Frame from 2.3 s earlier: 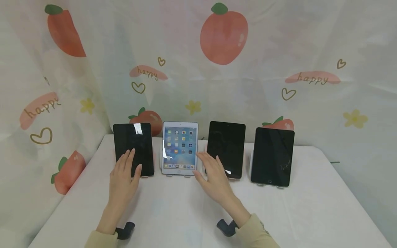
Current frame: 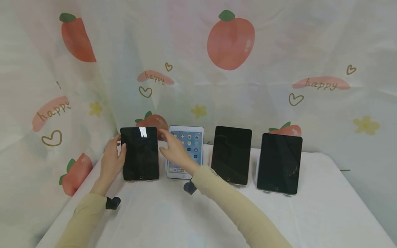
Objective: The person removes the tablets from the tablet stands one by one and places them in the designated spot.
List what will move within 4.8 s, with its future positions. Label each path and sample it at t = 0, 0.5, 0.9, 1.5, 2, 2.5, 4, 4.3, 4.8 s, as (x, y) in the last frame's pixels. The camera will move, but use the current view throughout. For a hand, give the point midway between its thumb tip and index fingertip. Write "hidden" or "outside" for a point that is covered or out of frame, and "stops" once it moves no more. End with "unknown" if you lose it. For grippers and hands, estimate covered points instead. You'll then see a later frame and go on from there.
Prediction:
black tablet: (140, 154) (140, 154) (140, 154) (140, 154) (139, 154) (139, 154) (133, 179) (133, 188) (132, 201)
left hand: (130, 139) (128, 134) (128, 134) (129, 135) (129, 135) (128, 135) (122, 153) (122, 161) (124, 173)
right hand: (167, 138) (165, 131) (164, 133) (164, 134) (164, 134) (164, 135) (163, 155) (164, 162) (163, 173)

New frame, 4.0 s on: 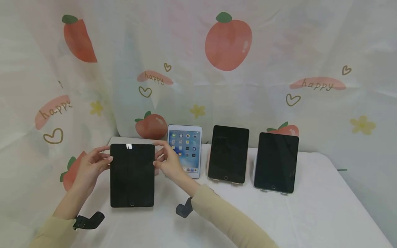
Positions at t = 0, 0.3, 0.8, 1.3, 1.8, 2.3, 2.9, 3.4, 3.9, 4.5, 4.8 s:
black tablet: (132, 176) (131, 185) (131, 198) (129, 205) (128, 211) (129, 213) stops
left hand: (121, 151) (121, 159) (123, 171) (123, 177) (123, 184) (122, 188) (123, 188) (125, 188) (124, 187) (133, 182) (142, 179)
right hand: (162, 153) (162, 161) (161, 171) (161, 177) (160, 183) (159, 186) (159, 187) (160, 187) (162, 188) (168, 185) (174, 181)

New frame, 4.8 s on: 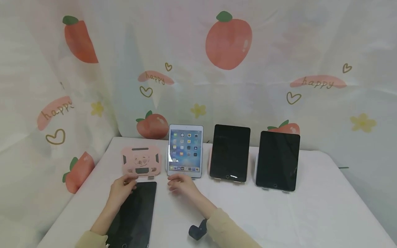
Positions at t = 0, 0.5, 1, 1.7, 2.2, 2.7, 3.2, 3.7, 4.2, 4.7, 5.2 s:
left hand: (144, 179) (155, 168) (164, 160) (171, 150) (173, 143) (173, 136) (174, 132) stops
right hand: (176, 180) (189, 171) (201, 165) (212, 149) (213, 140) (212, 135) stops

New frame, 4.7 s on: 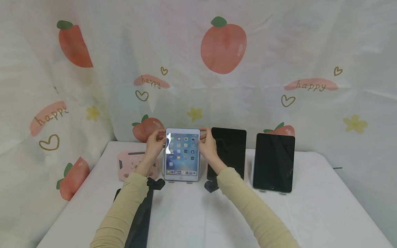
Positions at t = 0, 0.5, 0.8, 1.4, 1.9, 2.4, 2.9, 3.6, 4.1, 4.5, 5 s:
white tablet with lit screen: (182, 154) (182, 155) (181, 155) (181, 157) (180, 164) (178, 178) (178, 191) (177, 206) (174, 211) stops
left hand: (173, 134) (172, 135) (172, 135) (170, 137) (167, 143) (166, 155) (166, 165) (166, 178) (165, 183) stops
right hand: (207, 135) (207, 135) (207, 136) (207, 137) (206, 143) (206, 154) (206, 164) (205, 177) (203, 185) (202, 187) (202, 188)

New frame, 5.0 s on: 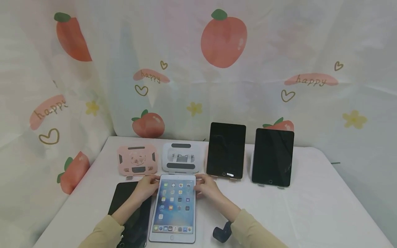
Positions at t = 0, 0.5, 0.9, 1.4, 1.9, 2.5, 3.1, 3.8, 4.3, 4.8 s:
left hand: (167, 181) (169, 183) (168, 186) (173, 178) (183, 172) (194, 165) (205, 155) (213, 146) (214, 136) (216, 132)
right hand: (201, 182) (202, 182) (202, 182) (204, 181) (217, 176) (231, 170) (245, 163) (257, 149) (256, 140) (255, 133)

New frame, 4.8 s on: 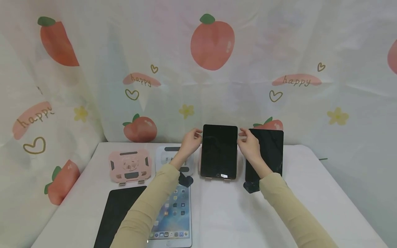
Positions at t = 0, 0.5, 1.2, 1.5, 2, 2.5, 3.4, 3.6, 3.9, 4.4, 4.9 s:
black tablet: (219, 152) (219, 152) (219, 152) (220, 152) (220, 152) (221, 152) (222, 159) (223, 165) (224, 174) (227, 191) (227, 205)
left hand: (208, 134) (210, 132) (211, 132) (211, 131) (211, 132) (211, 133) (210, 140) (210, 145) (211, 153) (213, 166) (212, 178)
right hand: (247, 133) (244, 132) (245, 132) (245, 132) (246, 132) (248, 132) (251, 139) (251, 144) (252, 152) (254, 165) (253, 176)

